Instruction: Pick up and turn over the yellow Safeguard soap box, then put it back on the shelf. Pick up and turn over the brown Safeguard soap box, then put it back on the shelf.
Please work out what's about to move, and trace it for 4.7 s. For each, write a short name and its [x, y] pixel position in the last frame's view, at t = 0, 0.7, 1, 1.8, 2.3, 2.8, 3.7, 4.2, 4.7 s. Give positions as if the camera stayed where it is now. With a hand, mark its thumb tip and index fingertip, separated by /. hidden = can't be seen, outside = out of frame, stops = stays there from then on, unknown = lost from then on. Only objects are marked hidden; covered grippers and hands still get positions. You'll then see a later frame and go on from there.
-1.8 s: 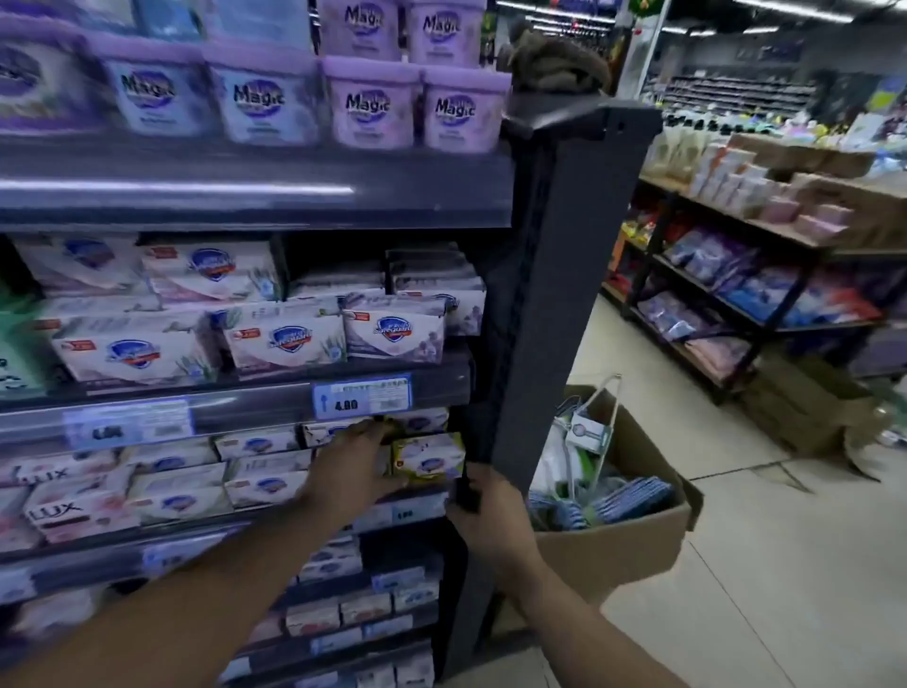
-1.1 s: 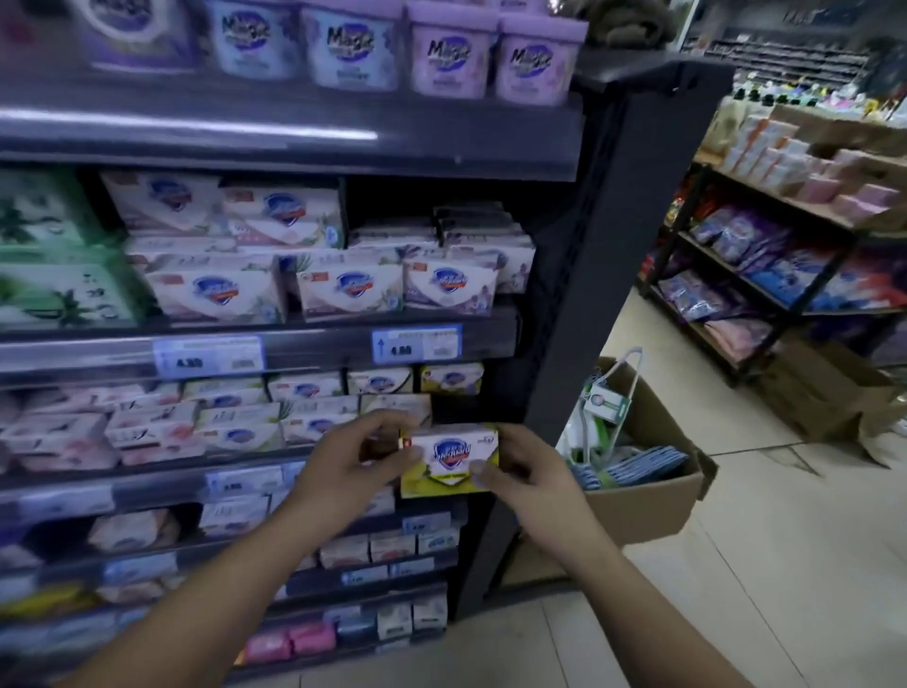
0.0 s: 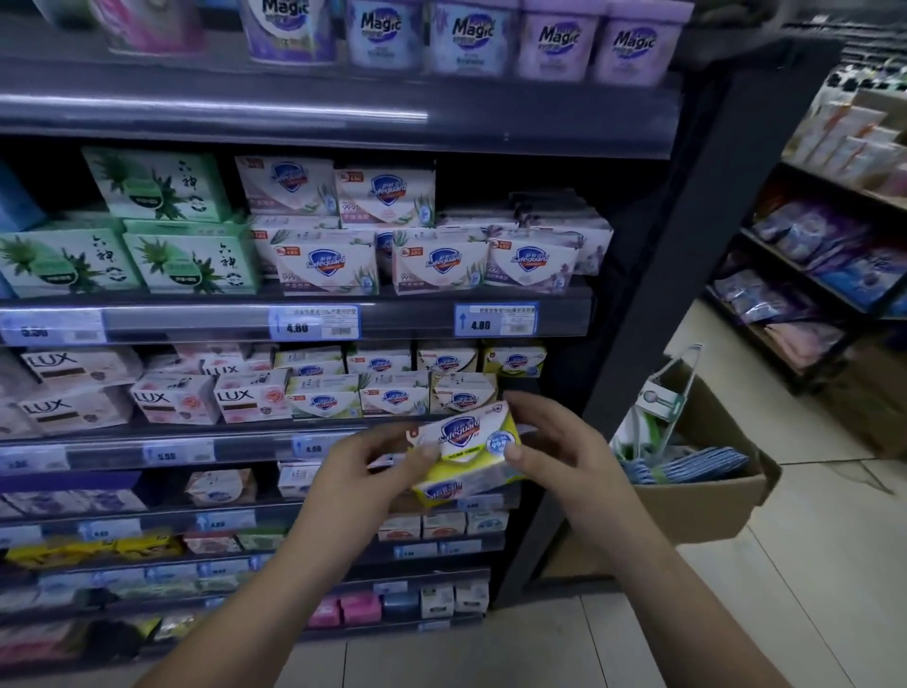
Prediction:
yellow Safeguard soap box: [465, 452] [515, 402] [526, 381] [548, 378] [538, 381] stops
brown Safeguard soap box: [463, 392] [463, 392] [463, 392] [463, 392] [463, 392] [468, 379] [491, 400] [497, 401] [488, 415]
left hand: [434, 445]/[423, 421] [548, 417]/[490, 331] [481, 415]/[451, 349] [517, 392]/[510, 359] [504, 402]/[491, 354] [458, 391]/[455, 357] [465, 422]/[455, 394] [508, 424]/[481, 381] [439, 394]/[454, 386]
right hand: [503, 446]/[502, 398] [532, 419]/[515, 388] [557, 398]/[562, 354] [568, 417]/[572, 391] [545, 420]/[547, 380] [540, 407]/[545, 376] [495, 414]/[506, 373] [526, 402]/[510, 396] [531, 395]/[532, 430]

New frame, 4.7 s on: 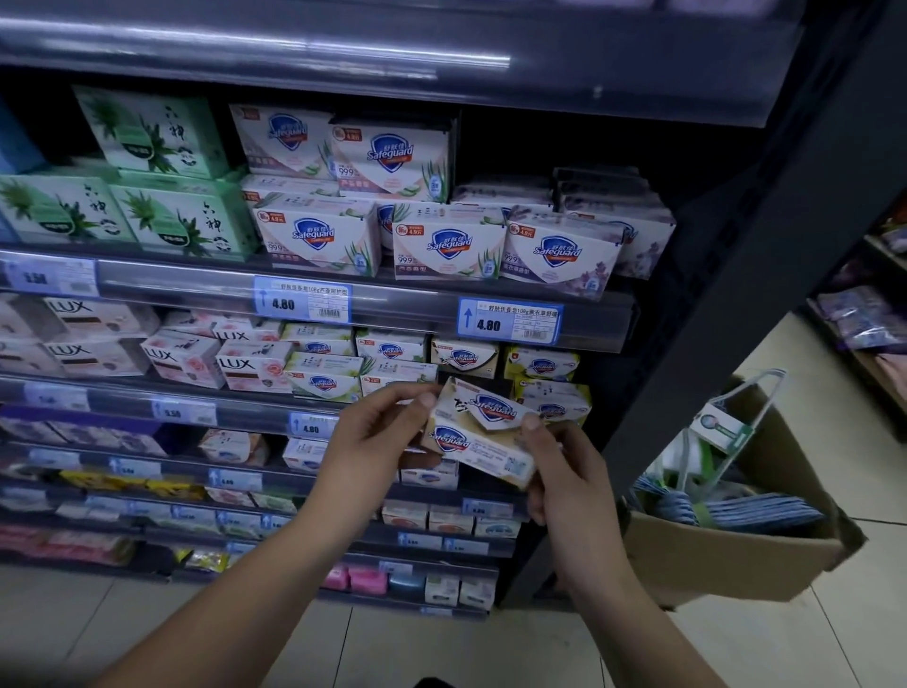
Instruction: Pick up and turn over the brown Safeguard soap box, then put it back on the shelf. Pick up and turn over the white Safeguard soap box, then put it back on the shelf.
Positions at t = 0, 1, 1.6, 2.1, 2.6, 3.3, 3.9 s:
yellow Safeguard soap box: [554, 403] [554, 403] [543, 384] [550, 402] [560, 404] stops
brown Safeguard soap box: [482, 431] [474, 398] [481, 393] stops
white Safeguard soap box: [397, 377] [397, 377] [397, 377] [397, 377] [399, 381] [373, 390] [215, 426]
left hand: [425, 400]/[444, 393] [442, 433]/[438, 388] [452, 440]/[444, 397] [452, 442]/[448, 401] [364, 424]/[357, 381] [347, 426]/[347, 368] [189, 418]/[223, 402]
right hand: [532, 418]/[531, 458] [487, 446]/[509, 397] [538, 421]/[547, 379] [560, 428]/[567, 392] [433, 408]/[438, 353] [407, 398]/[406, 372] [275, 415]/[305, 399]

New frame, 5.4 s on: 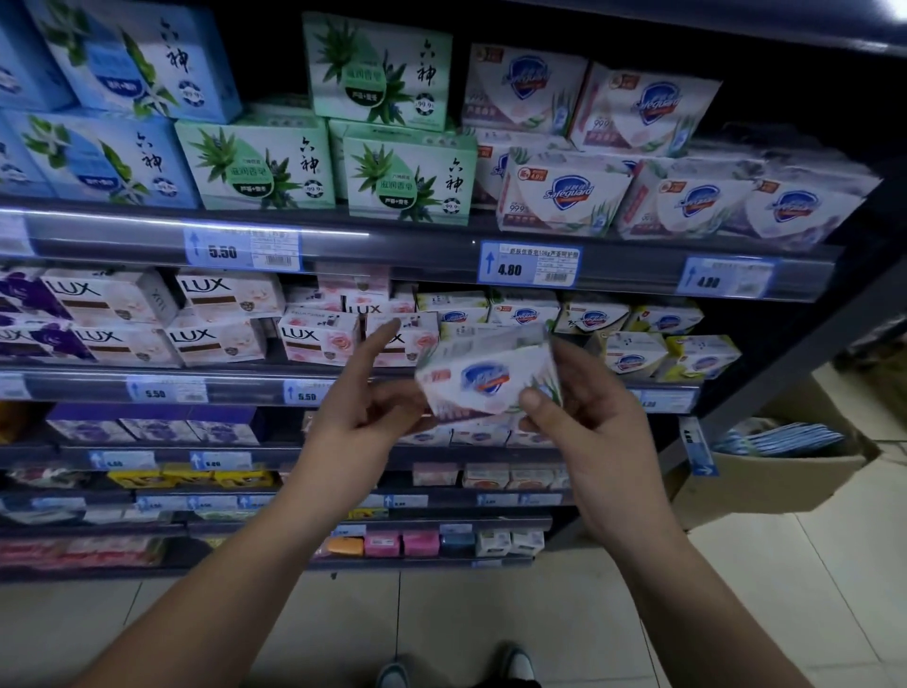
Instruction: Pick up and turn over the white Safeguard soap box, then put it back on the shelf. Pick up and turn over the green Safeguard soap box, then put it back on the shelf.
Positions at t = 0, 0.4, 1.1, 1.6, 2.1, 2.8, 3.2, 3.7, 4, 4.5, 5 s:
white Safeguard soap box: [486, 374] [537, 380] [571, 329] [557, 350] stops
green Safeguard soap box: [476, 344] [476, 344] hidden hidden [499, 342] [447, 371] [440, 376] [401, 356] [410, 361] [428, 380] [481, 350]
left hand: [414, 397]/[396, 324] [485, 397]/[480, 363] [557, 324]/[534, 298] [541, 354]/[529, 321] [492, 360]/[496, 317] [420, 364]/[413, 343] [424, 395]/[396, 331] [362, 370]/[368, 320] [367, 370]/[386, 347] [402, 379]/[383, 363] [451, 376]/[453, 329]
right hand: [524, 388]/[537, 340] [579, 392]/[598, 350] [622, 387]/[629, 361] [627, 386]/[629, 366] [554, 378]/[559, 344] [491, 366]/[484, 338] [455, 375]/[437, 361] [436, 393]/[452, 350] [424, 380]/[441, 333] [482, 377]/[476, 374] [518, 383]/[522, 348]

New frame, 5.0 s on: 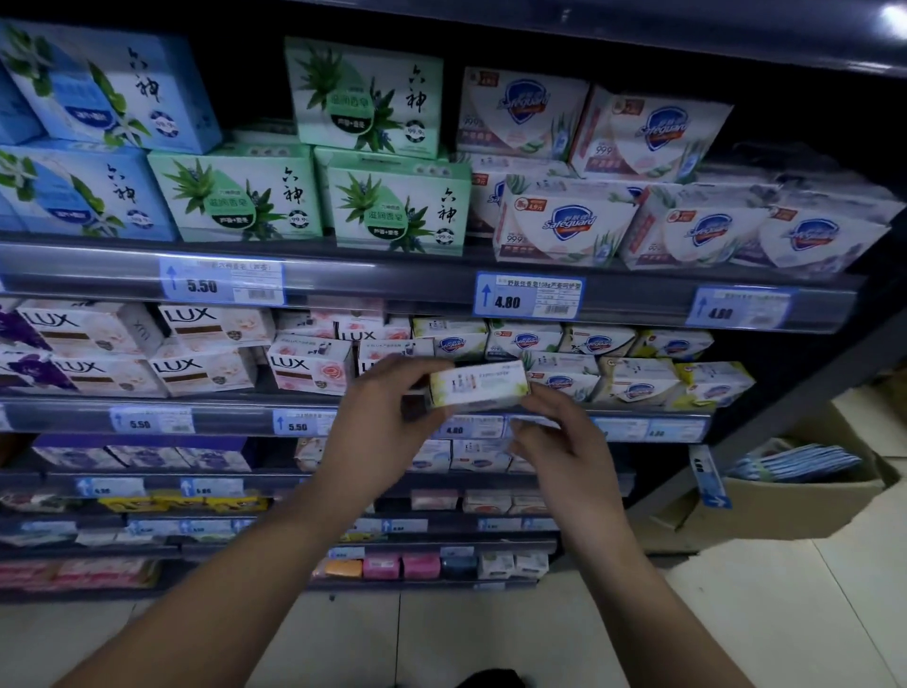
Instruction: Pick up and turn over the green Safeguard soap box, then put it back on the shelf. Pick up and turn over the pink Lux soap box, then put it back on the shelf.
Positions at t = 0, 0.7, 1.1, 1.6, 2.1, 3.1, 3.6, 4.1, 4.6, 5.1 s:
green Safeguard soap box: [478, 386] [469, 358] stops
pink Lux soap box: [394, 356] [394, 356] [394, 356] [411, 398] [420, 427] [421, 400] [406, 380] [410, 370] [390, 353] [388, 362]
left hand: [447, 411]/[449, 361] [445, 358]/[447, 322] [393, 389]/[381, 337] [407, 419]/[413, 369] [393, 435]/[388, 399] [373, 412]/[378, 391] [376, 404]/[348, 381] [381, 391]/[373, 338] [358, 360]/[354, 335] [323, 379]/[315, 332]
right hand: [518, 418]/[522, 380] [544, 404]/[537, 375] [528, 402]/[521, 380] [428, 422]/[438, 363] [457, 421]/[460, 375] [456, 408]/[461, 372] [438, 385]/[441, 360] [444, 379]/[446, 354] [431, 385]/[425, 339] [432, 382]/[423, 353]

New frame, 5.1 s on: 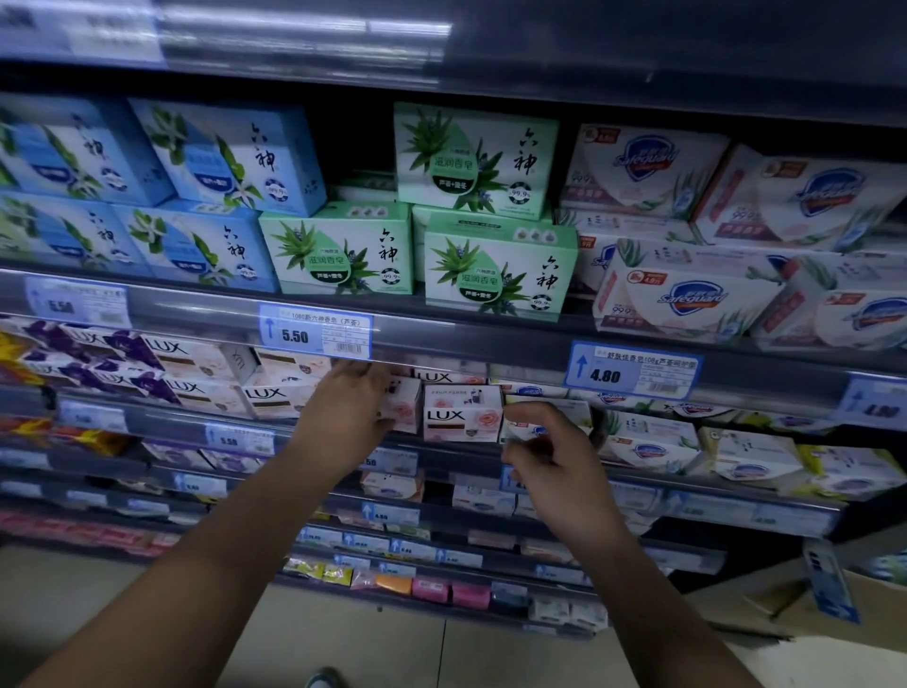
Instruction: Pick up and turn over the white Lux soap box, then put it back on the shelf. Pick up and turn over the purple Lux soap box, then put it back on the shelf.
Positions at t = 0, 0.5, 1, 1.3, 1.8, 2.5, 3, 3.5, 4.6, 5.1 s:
pink Lux soap box: [391, 403] [382, 411] [325, 439] [355, 474] [344, 462] [365, 452] [342, 434] [376, 410] hidden [374, 407]
white Lux soap box: [292, 365] [292, 365] [292, 365] [292, 365] [292, 365] [292, 365] [292, 365] [292, 365] [306, 422] [387, 476]
left hand: [396, 419]/[392, 370] [377, 419]/[395, 368] [297, 443]/[314, 401] [310, 488]/[329, 419] [297, 469]/[315, 451] [338, 478]/[338, 402] [317, 442]/[320, 392] [336, 441]/[343, 395] [273, 434]/[275, 386] [330, 472]/[348, 409]
right hand: [508, 440]/[502, 410] [398, 420]/[403, 377] [360, 428]/[359, 404] [406, 446]/[379, 426] [358, 454]/[388, 459] [407, 473]/[382, 464] [379, 465]/[365, 456] [381, 466]/[413, 414] [323, 437]/[327, 392] [429, 478]/[427, 450]

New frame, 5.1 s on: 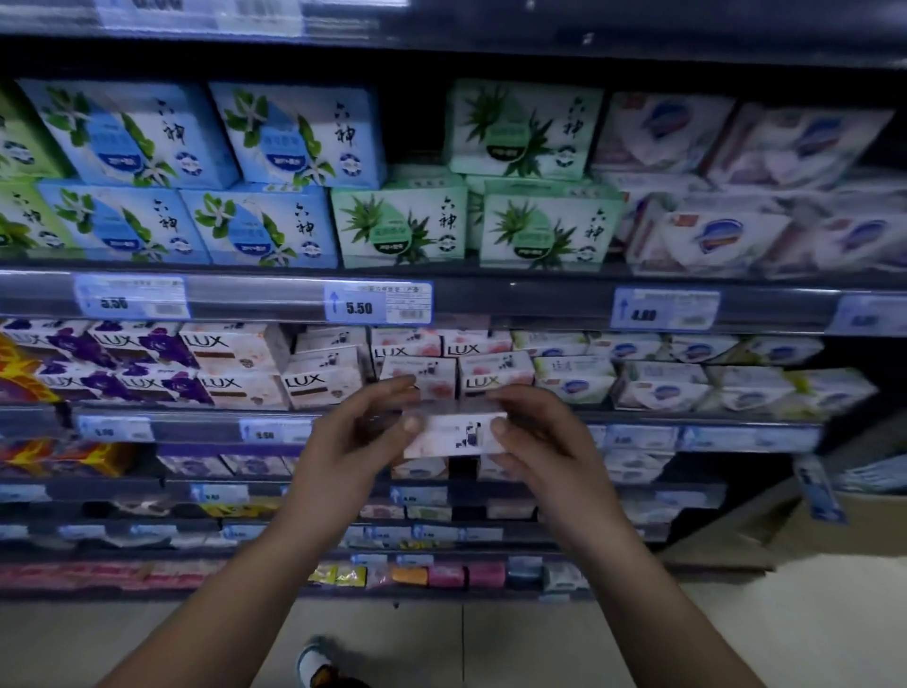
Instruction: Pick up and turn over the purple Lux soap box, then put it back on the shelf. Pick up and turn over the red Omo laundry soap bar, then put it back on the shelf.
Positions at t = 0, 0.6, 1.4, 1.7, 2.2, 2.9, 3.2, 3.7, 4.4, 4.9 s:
white Lux soap box: [453, 433] [449, 424] [429, 410] [373, 408] [406, 351] stops
white Lux soap box: [234, 346] [234, 346] [234, 346] [234, 346] [234, 346] [234, 346] [229, 348] [218, 418] [248, 427] [269, 432]
left hand: [415, 427]/[413, 374] [412, 397]/[427, 398] [383, 429]/[376, 388] [329, 415]/[325, 380] [383, 392]/[370, 330] [210, 417]/[208, 380] [188, 412]/[191, 360] [199, 423]/[192, 407] [169, 409]/[210, 402] [216, 391]/[266, 437]
right hand: [494, 429]/[492, 402] [491, 436]/[509, 368] [457, 423]/[473, 392] [403, 431]/[421, 404] [434, 370]/[439, 340] [291, 389]/[296, 351] [255, 354]/[284, 339] [259, 422]/[267, 386] [318, 401]/[284, 393] [291, 386]/[291, 425]

